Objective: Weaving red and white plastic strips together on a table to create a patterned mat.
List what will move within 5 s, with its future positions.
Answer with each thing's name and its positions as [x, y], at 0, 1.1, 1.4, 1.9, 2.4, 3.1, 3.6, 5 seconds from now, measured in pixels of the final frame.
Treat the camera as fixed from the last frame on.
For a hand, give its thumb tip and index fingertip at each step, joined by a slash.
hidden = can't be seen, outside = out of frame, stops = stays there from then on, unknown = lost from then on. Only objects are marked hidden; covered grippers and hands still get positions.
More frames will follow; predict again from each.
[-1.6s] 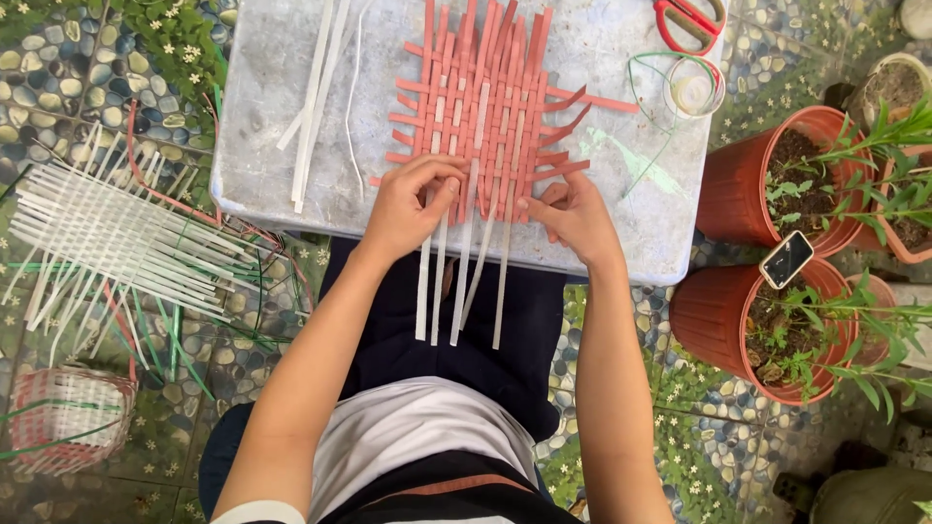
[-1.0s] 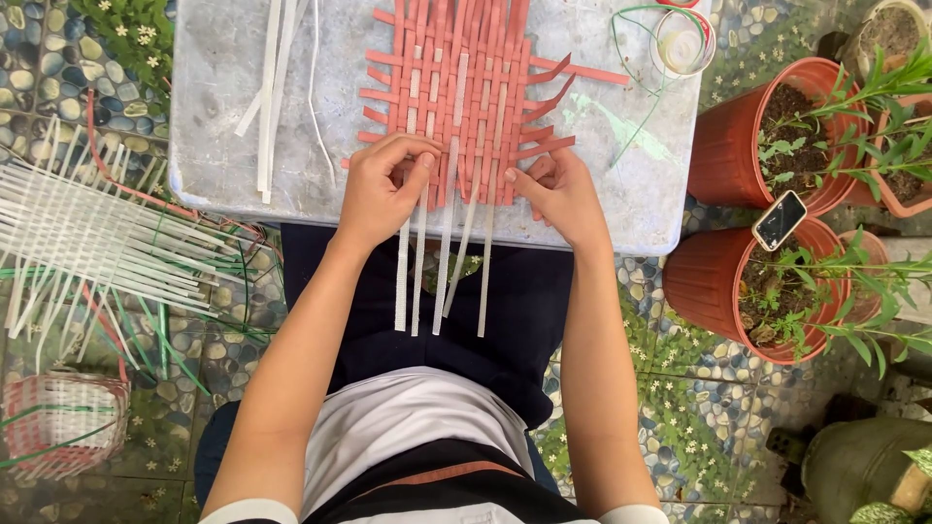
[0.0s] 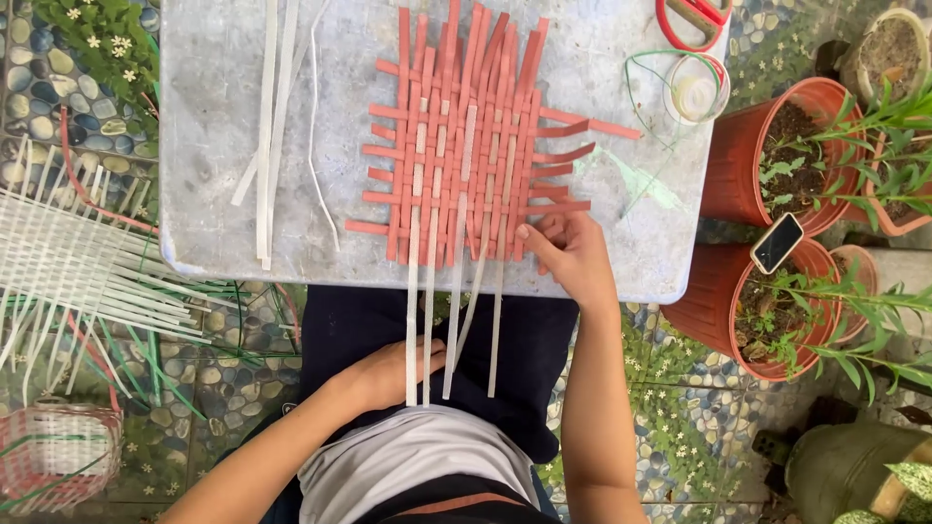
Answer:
red and white woven mat: [465, 157] [427, 144] [412, 137] [413, 136] [435, 145] stops
left hand: [421, 372]/[448, 367] [404, 359]/[418, 356] [382, 413]/[372, 424] [488, 233]/[464, 169] [459, 237]/[465, 184] [495, 146]/[453, 76] [489, 123]/[442, 79] [489, 124]/[443, 79]
right hand: [526, 230]/[546, 190] [476, 247]/[484, 240] [545, 199]/[549, 187] [558, 160]/[547, 141] [559, 176]/[547, 159] [568, 175]/[549, 157] [556, 170]/[545, 157] [554, 169]/[538, 151]

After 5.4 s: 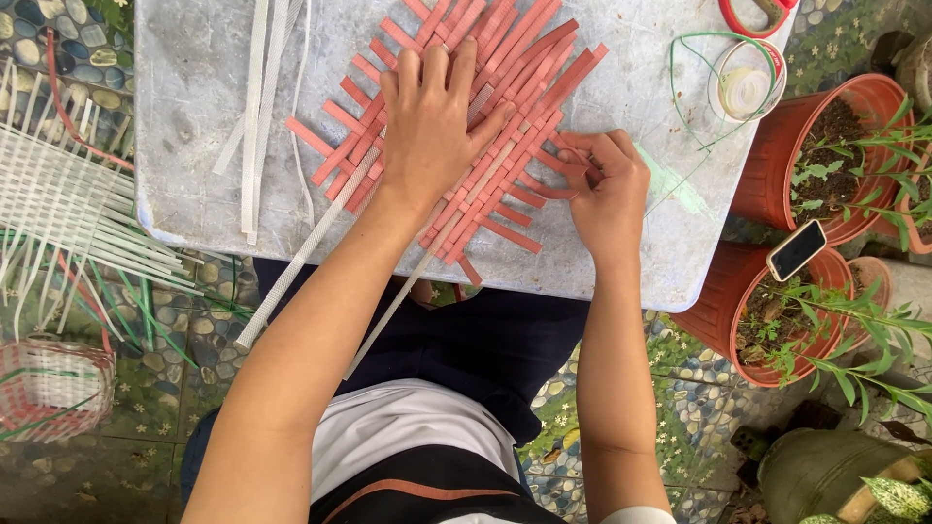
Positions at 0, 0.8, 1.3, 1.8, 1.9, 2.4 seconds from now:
right hand: [573, 159]/[560, 142] [576, 171]/[560, 144] [583, 182]/[563, 143] stops

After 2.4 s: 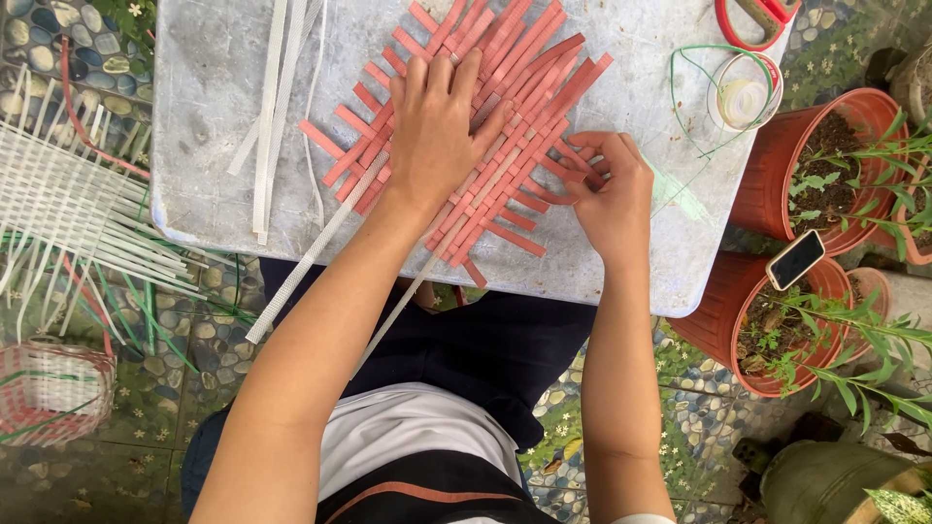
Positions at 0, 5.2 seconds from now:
right hand: [579, 185]/[569, 145] [668, 427]/[634, 338]

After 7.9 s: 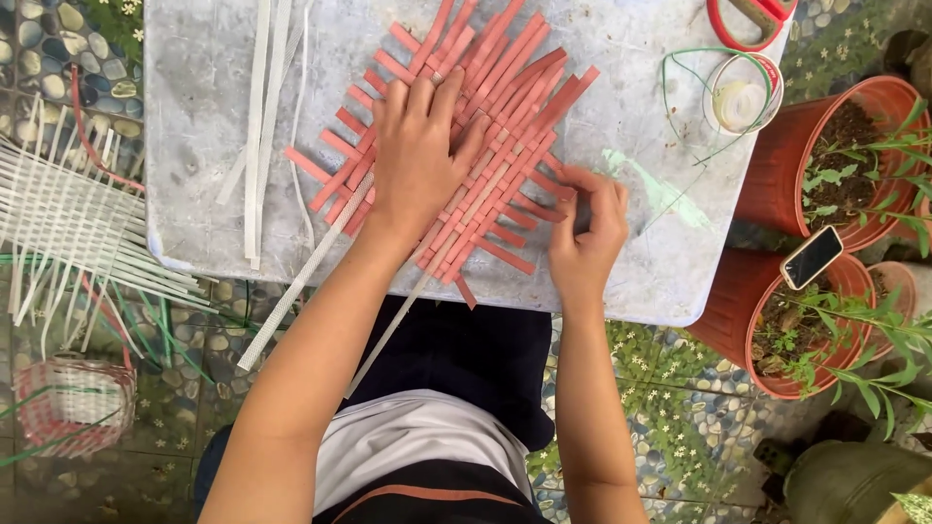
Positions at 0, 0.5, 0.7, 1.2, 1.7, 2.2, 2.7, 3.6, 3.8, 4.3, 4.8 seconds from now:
right hand: [574, 193]/[560, 177] [573, 192]/[561, 176] [573, 190]/[561, 173] [573, 188]/[561, 176] [571, 187]/[559, 179] [569, 187]/[555, 182] [570, 187]/[557, 181] [574, 192]/[574, 164] stops

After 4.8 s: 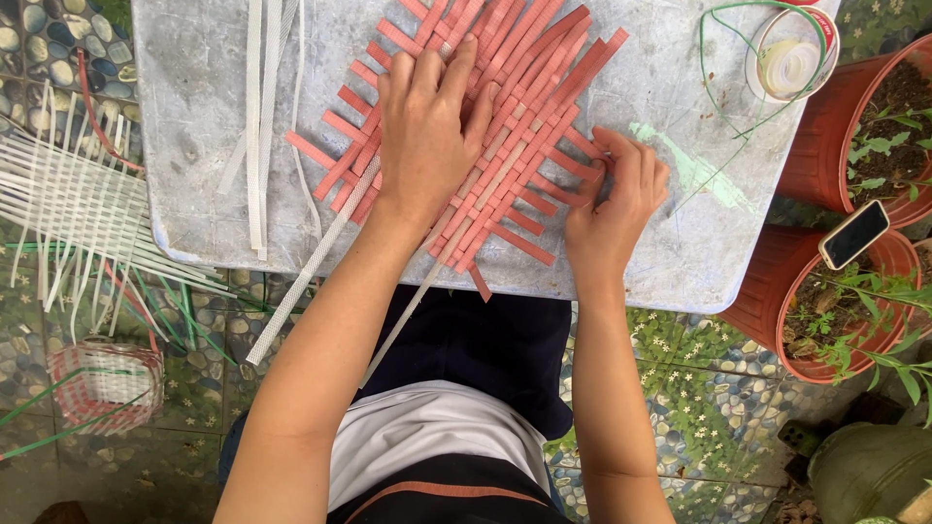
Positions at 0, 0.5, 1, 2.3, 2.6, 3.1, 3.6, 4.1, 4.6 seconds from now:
right hand: [601, 171]/[593, 138] [596, 164]/[591, 139] [592, 167]/[589, 143] [588, 168]/[587, 145] [592, 175]/[588, 143] [596, 171]/[592, 137] [591, 172]/[588, 141] [589, 180]/[586, 147] [586, 187]/[585, 147]

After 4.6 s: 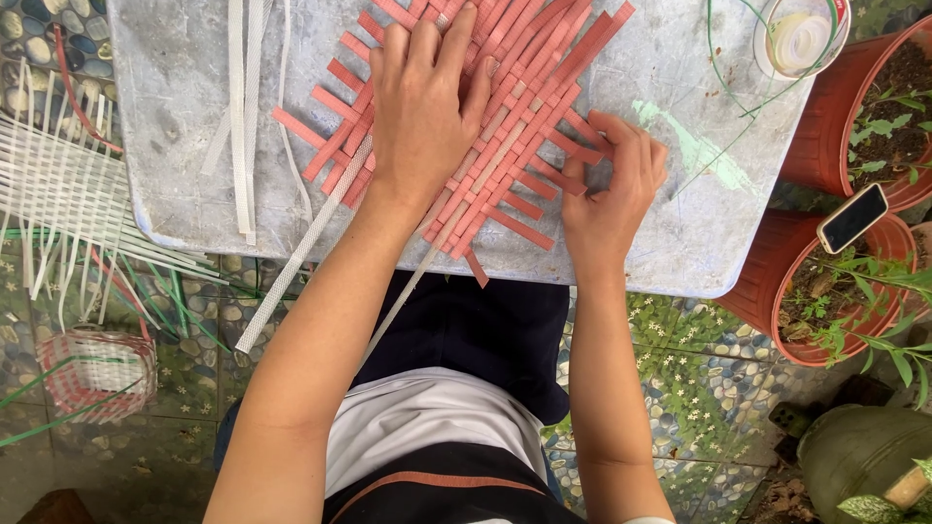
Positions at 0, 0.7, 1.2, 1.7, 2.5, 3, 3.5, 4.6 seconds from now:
right hand: [588, 168]/[588, 125] [585, 164]/[586, 125] [586, 163]/[587, 125] [587, 165]/[585, 127] [586, 164]/[580, 123] [593, 152]/[586, 128] [612, 151]/[594, 127] [604, 176]/[623, 151]

